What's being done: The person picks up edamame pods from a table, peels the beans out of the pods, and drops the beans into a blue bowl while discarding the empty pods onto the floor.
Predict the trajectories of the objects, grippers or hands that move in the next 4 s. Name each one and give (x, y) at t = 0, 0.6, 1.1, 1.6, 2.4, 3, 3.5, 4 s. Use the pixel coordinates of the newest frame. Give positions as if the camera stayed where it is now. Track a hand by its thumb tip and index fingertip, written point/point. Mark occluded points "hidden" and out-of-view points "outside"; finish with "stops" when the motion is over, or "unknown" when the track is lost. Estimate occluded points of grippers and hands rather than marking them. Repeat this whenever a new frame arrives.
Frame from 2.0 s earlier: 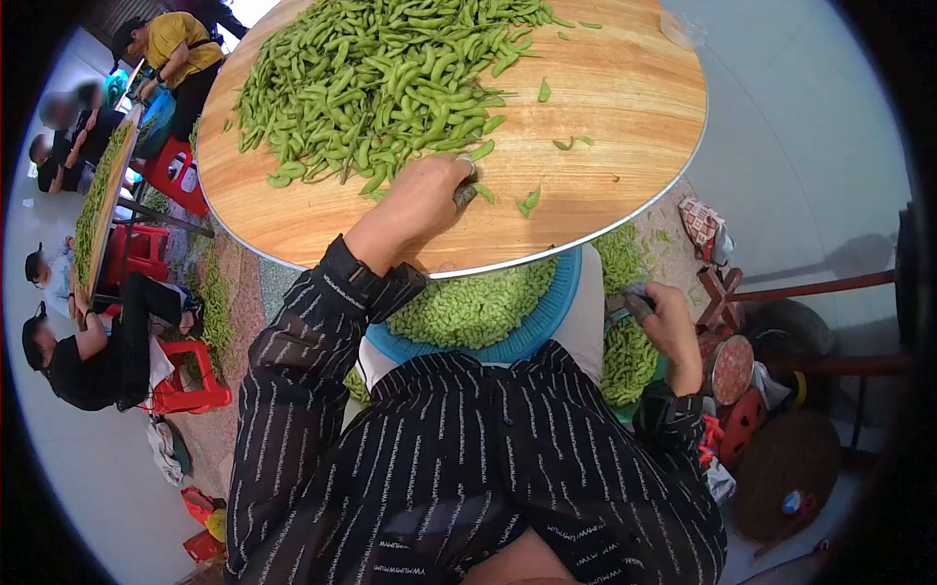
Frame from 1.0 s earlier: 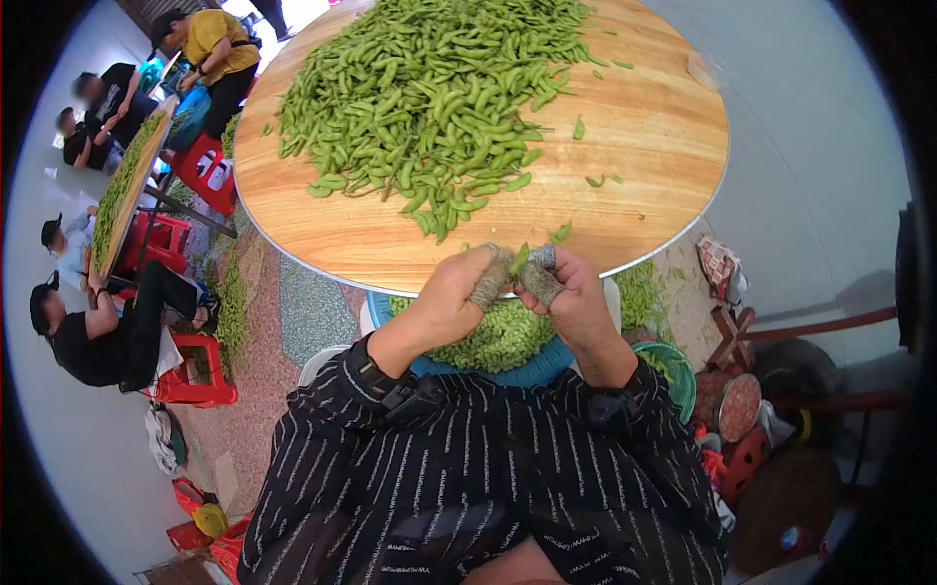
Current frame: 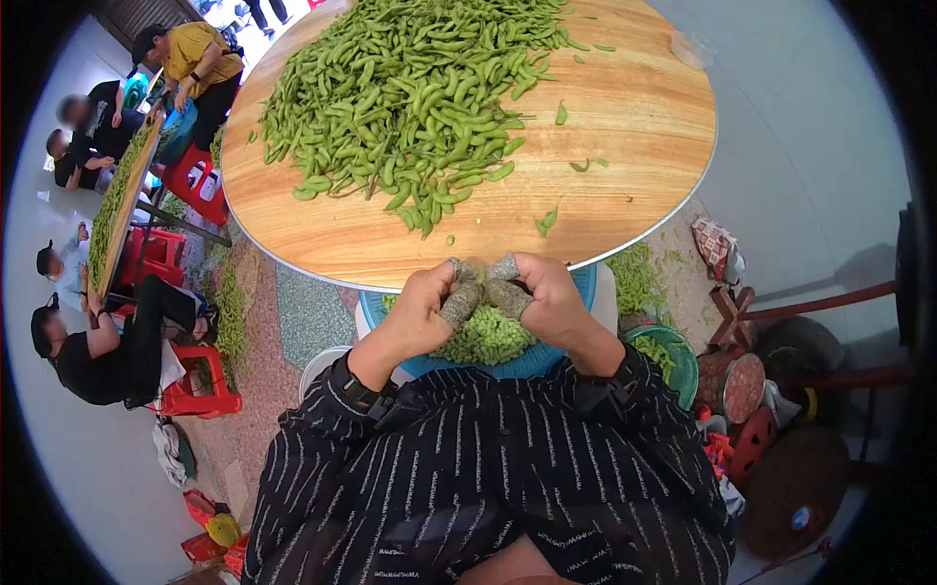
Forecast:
green edamame pod: (482, 275) (483, 288) (472, 303) hidden hidden hidden hidden hidden
green edamame pod: hidden hidden hidden hidden (474, 254) (487, 267) stops
left hand: (473, 293)/(470, 291) (474, 283)/(471, 286) (469, 306)/(476, 285) (471, 221)/(468, 215) (462, 258)/(451, 234) (476, 276)/(471, 253) (479, 294)/(469, 284) (476, 295)/(473, 285)
right hand: (494, 288)/(492, 289) (497, 290)/(492, 288) (482, 314)/(479, 299) (669, 345)/(674, 334) (514, 249)/(496, 236) (515, 267)/(496, 253) (512, 271)/(502, 266) (505, 276)/(498, 270)

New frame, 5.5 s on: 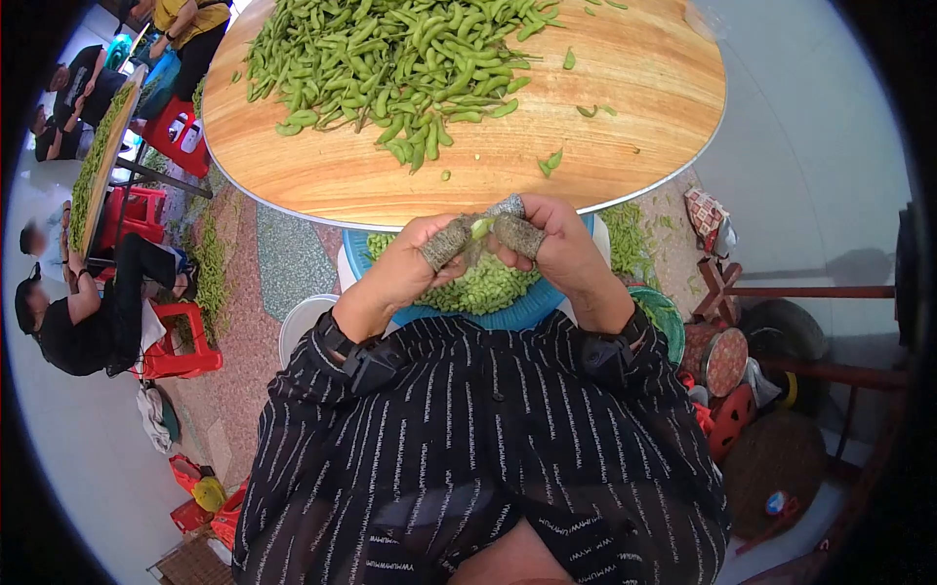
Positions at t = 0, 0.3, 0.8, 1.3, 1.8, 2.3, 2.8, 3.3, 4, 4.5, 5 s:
green edamame pod: (480, 230) (484, 229) (486, 245) (493, 215) (499, 225) (494, 222) (480, 216) (466, 201) (475, 208) (540, 251) hidden
left hand: (465, 224)/(483, 239) (470, 236)/(480, 232) (474, 237)/(469, 222) (483, 241)/(485, 222) (479, 253)/(485, 232) (476, 241)/(473, 222) (474, 221)/(473, 210) (457, 205)/(460, 199) (463, 238)/(462, 227) (446, 282)/(455, 272) (481, 273)/(479, 269)
right hand: (498, 226)/(487, 230) (506, 229)/(493, 234) (505, 243)/(492, 244) (525, 224)/(506, 220) (513, 230)/(495, 227) (506, 223)/(495, 216) (495, 239)/(485, 225) (495, 228)/(480, 214) (511, 243)/(497, 232) (561, 272)/(563, 263) (670, 318)/(672, 307)

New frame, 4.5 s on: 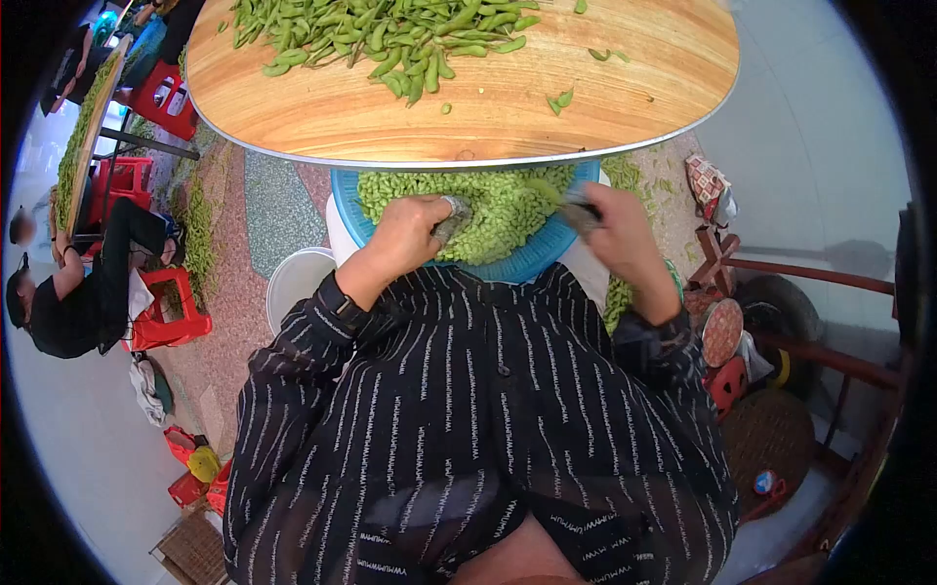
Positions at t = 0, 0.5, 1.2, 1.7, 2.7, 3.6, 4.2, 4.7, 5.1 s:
green edamame pod: hidden hidden hidden hidden hidden hidden hidden (469, 80) (485, 90)
left hand: (443, 224)/(453, 213) (479, 221)/(476, 217) (394, 209)/(402, 196) (357, 201)/(357, 201) (406, 209)/(403, 221) (455, 105)/(460, 72) (463, 112)/(441, 100) (465, 119)/(446, 93) (466, 128)/(463, 100)
right hand: (570, 216)/(573, 206) (676, 278)/(678, 267) (553, 233)/(551, 227) (459, 250)/(456, 248) (629, 233)/(635, 224) (503, 118)/(489, 100) (504, 100)/(497, 89) (526, 99)/(509, 95) (515, 113)/(501, 110)

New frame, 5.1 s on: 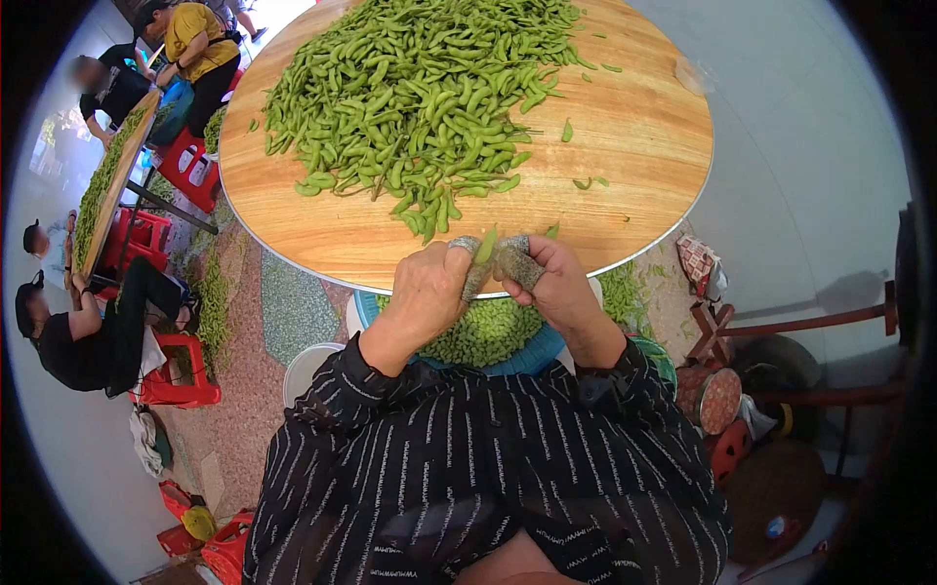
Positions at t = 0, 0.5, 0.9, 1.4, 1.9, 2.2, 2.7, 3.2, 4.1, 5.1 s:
green edamame pod: (486, 246) (485, 255) (484, 258) (484, 257) (483, 253) (474, 271) (482, 306) hidden hidden hidden
left hand: (472, 274)/(469, 254) (476, 279)/(473, 257) (477, 280)/(472, 258) (476, 284)/(473, 262) (468, 251)/(474, 252) (464, 273)/(468, 264) (464, 325)/(469, 299) (459, 187)/(453, 180) (467, 270)/(460, 245) (497, 259)/(483, 250)
right hand: (509, 265)/(498, 265) (495, 268)/(489, 264) (500, 270)/(489, 269) (492, 273)/(484, 264) (494, 268)/(490, 263) (490, 289)/(490, 281) (502, 313)/(505, 302) (653, 351)/(659, 344) (522, 247)/(505, 237) (506, 244)/(496, 237)

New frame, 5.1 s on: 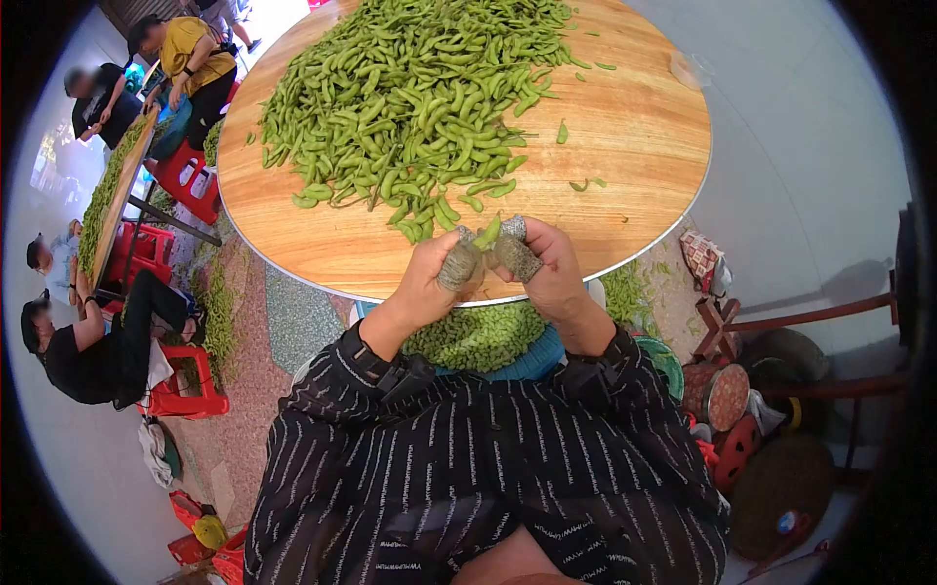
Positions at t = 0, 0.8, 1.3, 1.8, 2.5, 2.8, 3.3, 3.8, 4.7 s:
green edamame pod: (488, 234) (473, 240) (471, 248) (478, 265) (486, 265) (479, 271) (472, 282) (475, 293) (477, 320)
left hand: (491, 267)/(477, 259) (481, 250)/(471, 253) (475, 259)/(473, 255) (474, 279)/(480, 272) (471, 277)/(476, 275) (467, 280)/(476, 274) (455, 283)/(467, 291) (468, 303)/(475, 287) (468, 332)/(475, 311)
right hand: (500, 251)/(490, 245) (498, 260)/(484, 250) (491, 268)/(487, 262) (492, 280)/(490, 274) (502, 269)/(495, 271) (498, 284)/(488, 277) (485, 286)/(483, 288) (490, 294)/(490, 288) (501, 334)/(497, 319)

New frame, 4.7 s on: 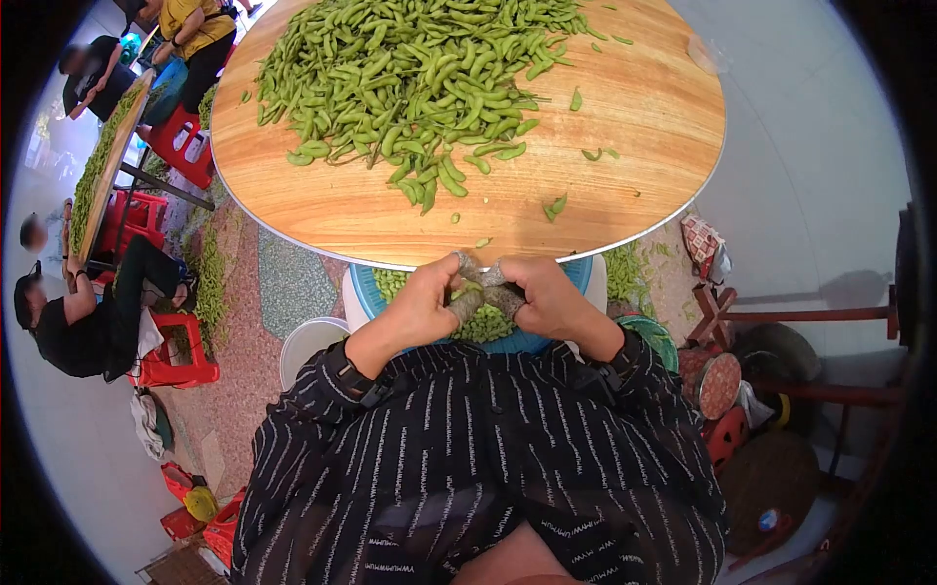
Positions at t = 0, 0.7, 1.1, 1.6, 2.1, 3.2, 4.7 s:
torn green pod piece: (553, 208) (553, 208) (553, 208) (553, 208) (601, 211) (637, 146) (626, 152)
short green edamame pod: (575, 99) (575, 99) (575, 99) (575, 99) (575, 99) (587, 103) (616, 162)
left hand: (470, 300)/(478, 279) (456, 304)/(460, 291) (453, 255)/(455, 238) (452, 334)/(440, 319) (557, 202)/(550, 193) (578, 100)/(573, 96) (471, 147)/(466, 138)
right hand: (506, 304)/(502, 288) (520, 282)/(517, 275) (646, 280)/(646, 268) (459, 245)/(445, 229) (611, 238)/(601, 221) (638, 176)/(641, 163) (641, 183)/(644, 173)

